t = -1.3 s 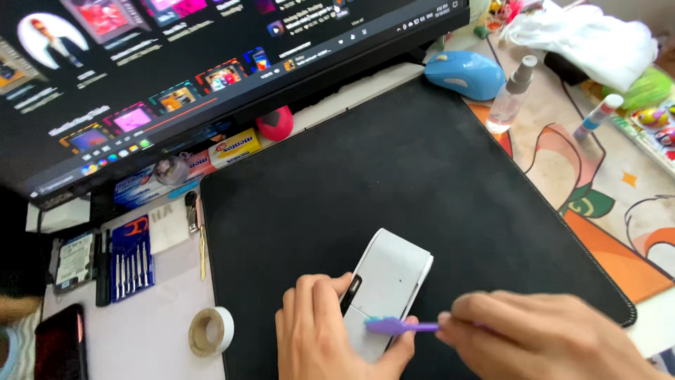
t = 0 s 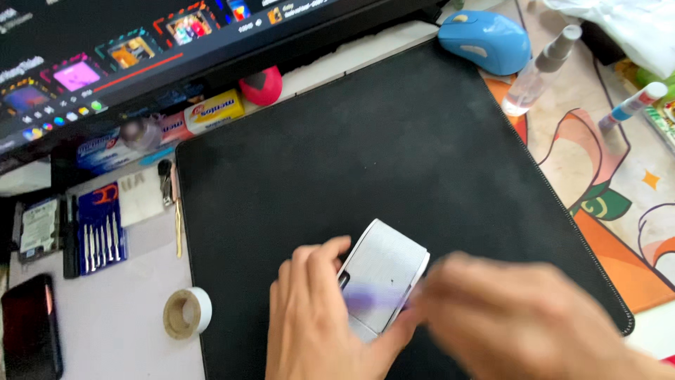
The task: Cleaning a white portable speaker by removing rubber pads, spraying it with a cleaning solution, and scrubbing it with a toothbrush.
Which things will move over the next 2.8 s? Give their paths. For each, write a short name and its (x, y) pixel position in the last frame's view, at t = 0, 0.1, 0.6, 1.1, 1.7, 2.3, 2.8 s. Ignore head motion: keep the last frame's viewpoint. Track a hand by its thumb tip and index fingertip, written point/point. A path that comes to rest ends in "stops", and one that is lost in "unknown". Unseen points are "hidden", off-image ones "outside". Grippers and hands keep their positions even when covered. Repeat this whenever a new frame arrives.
white portable speaker: (380, 281) (379, 280) (390, 269) (369, 349) outside outside outside
purple toothbrush: (401, 301) (406, 286) (416, 296) (419, 371) outside outside outside
left hand: (421, 306)/(346, 250) (418, 298)/(347, 232) (404, 304)/(366, 228) outside/(343, 287) outside outside outside
right hand: (443, 305)/(431, 292) (433, 310)/(429, 320) (432, 306)/(437, 317) (463, 338)/(463, 340) outside outside outside

